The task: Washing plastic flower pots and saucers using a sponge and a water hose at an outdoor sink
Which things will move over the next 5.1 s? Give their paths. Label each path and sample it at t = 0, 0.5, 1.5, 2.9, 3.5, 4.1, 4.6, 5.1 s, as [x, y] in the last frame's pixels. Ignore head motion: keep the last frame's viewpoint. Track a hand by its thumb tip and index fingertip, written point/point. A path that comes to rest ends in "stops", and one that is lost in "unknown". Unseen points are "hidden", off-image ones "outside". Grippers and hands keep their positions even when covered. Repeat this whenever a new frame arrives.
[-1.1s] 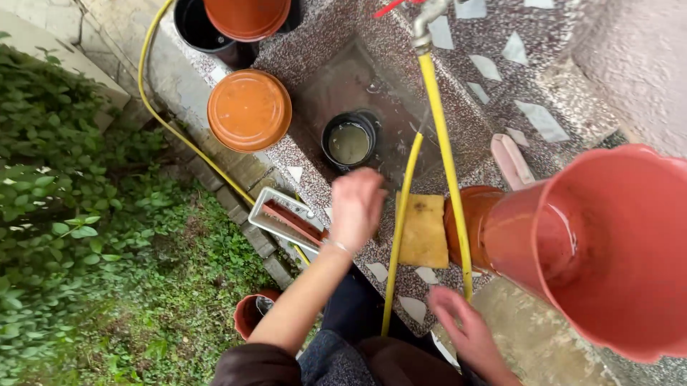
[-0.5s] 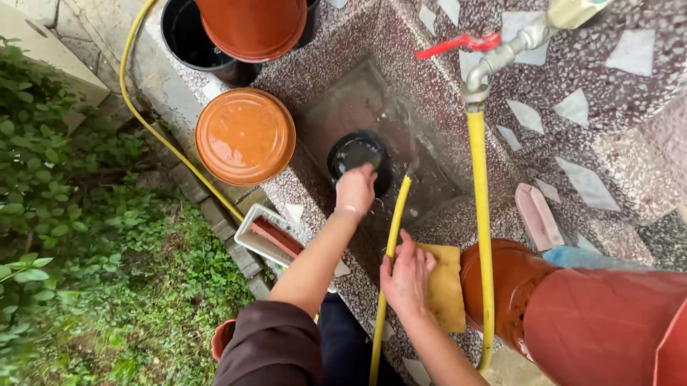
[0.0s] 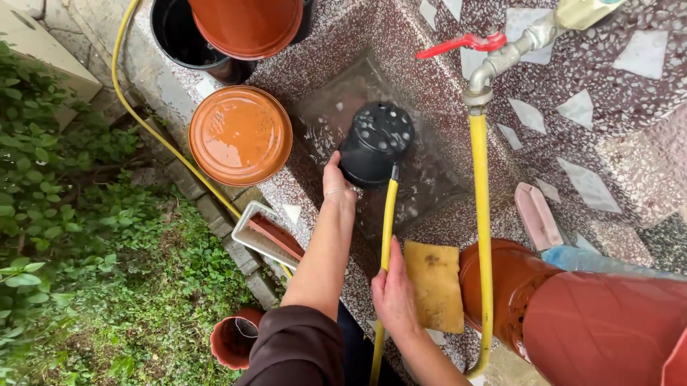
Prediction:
small black plastic flower pot: [376, 144] [367, 137] [381, 151] [362, 238] [381, 212] [352, 184] [375, 186] [325, 215]
yellow sponge cloth: [434, 285] [434, 285] [434, 285] [434, 285] [434, 285] [429, 278] [386, 200] [393, 227]
yellow water hose: [385, 263] [380, 268] [398, 254] [388, 373] stops
left hand: [339, 152]/[349, 149] [383, 160]/[374, 164] [362, 151]/[366, 151] [387, 277]/[389, 240] [376, 212]/[370, 226] [322, 177]/[335, 173] [365, 201]/[369, 209] [265, 188]/[289, 194]
right hand: [380, 273]/[394, 238] [376, 282]/[384, 246] [392, 266]/[407, 236] [388, 236]/[408, 194] [428, 201]/[423, 178] [405, 298]/[416, 265] [363, 219]/[376, 184] [368, 171]/[369, 158]

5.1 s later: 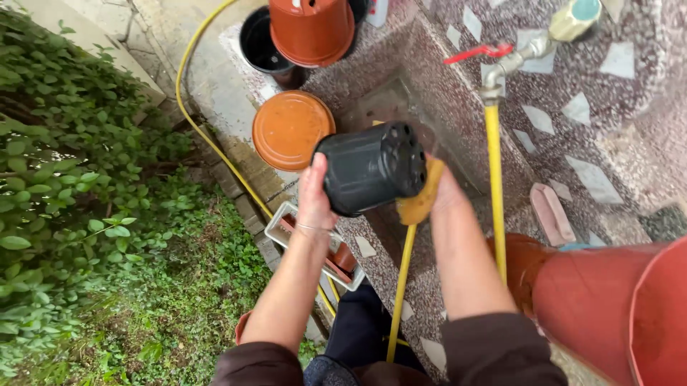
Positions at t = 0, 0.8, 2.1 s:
small black plastic flower pot: [370, 168] [367, 132] [406, 139]
yellow sponge cloth: [421, 193] [447, 267] [464, 280]
yellow water hose: [405, 266] [405, 266] [433, 233]
left hand: [325, 149]/[341, 157] [352, 135]/[363, 137] [392, 167]/[396, 165]
right hand: [403, 146]/[402, 139] [437, 271]/[443, 255] [413, 234]/[418, 209]

